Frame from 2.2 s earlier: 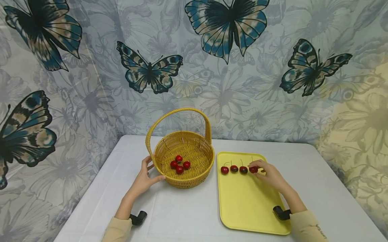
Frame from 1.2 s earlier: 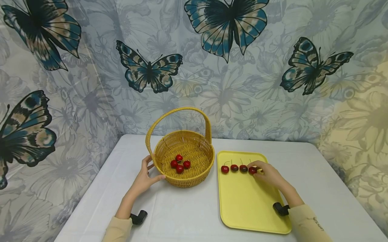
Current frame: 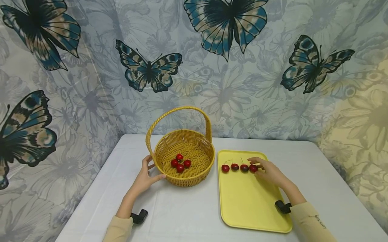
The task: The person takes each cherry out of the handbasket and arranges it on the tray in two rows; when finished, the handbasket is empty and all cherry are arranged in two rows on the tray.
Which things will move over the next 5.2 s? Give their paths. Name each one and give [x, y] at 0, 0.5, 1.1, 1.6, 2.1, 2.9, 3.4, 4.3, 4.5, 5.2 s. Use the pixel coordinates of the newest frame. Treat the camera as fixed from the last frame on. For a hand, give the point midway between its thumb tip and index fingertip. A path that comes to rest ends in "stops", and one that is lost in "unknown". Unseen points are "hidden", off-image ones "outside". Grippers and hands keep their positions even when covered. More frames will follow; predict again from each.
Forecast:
right hand: [257, 167] [256, 163] [242, 156] [223, 155] [205, 156] [189, 156] [185, 155] [183, 158] [183, 158] [186, 154]

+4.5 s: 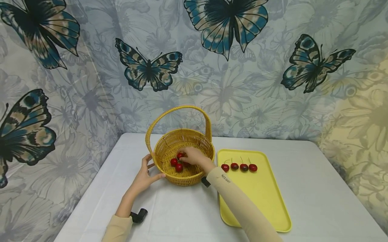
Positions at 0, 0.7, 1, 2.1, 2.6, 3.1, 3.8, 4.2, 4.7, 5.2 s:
red cherry: [180, 155] [183, 152] [187, 152] [204, 161] [212, 164] [220, 170] [226, 183] stops
right hand: [183, 157] [185, 154] [190, 153] [207, 163] [215, 166] [225, 172] [231, 185] stops

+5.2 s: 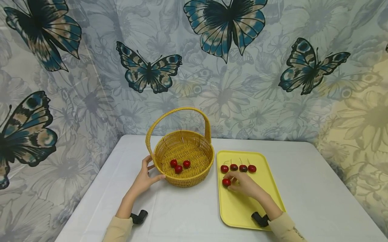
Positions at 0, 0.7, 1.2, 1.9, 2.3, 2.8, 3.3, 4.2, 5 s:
right hand: [232, 185] [233, 180] [222, 169] [198, 160] [186, 159] [180, 159] [178, 162] [173, 169] [174, 165]

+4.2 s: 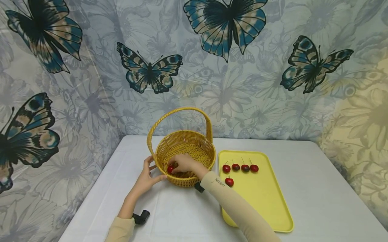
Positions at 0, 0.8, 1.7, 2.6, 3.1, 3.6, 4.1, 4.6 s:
red cherry: [171, 169] [171, 164] [180, 166] [200, 165] [217, 167] [226, 171] [234, 175] [239, 178]
right hand: [174, 169] [175, 165] [183, 168] [204, 166] [221, 168] [231, 173] [239, 176] [244, 180]

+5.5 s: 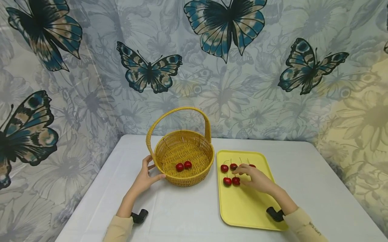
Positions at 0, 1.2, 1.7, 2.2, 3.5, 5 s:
right hand: [242, 178] [210, 166] [195, 164] [188, 164] [183, 167] [189, 163]

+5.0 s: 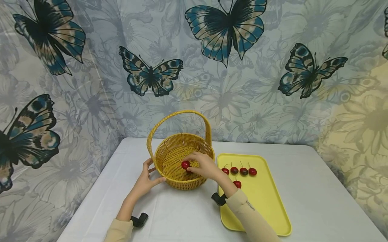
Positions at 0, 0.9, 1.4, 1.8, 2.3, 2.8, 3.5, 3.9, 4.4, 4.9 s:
red cherry: [186, 165] [200, 168] [212, 169] [223, 172] [235, 176] [244, 181] [247, 184] stops
right hand: [190, 166] [205, 169] [217, 171] [228, 174] [241, 179] [250, 183] [254, 186] [253, 186] [254, 185] [251, 179]

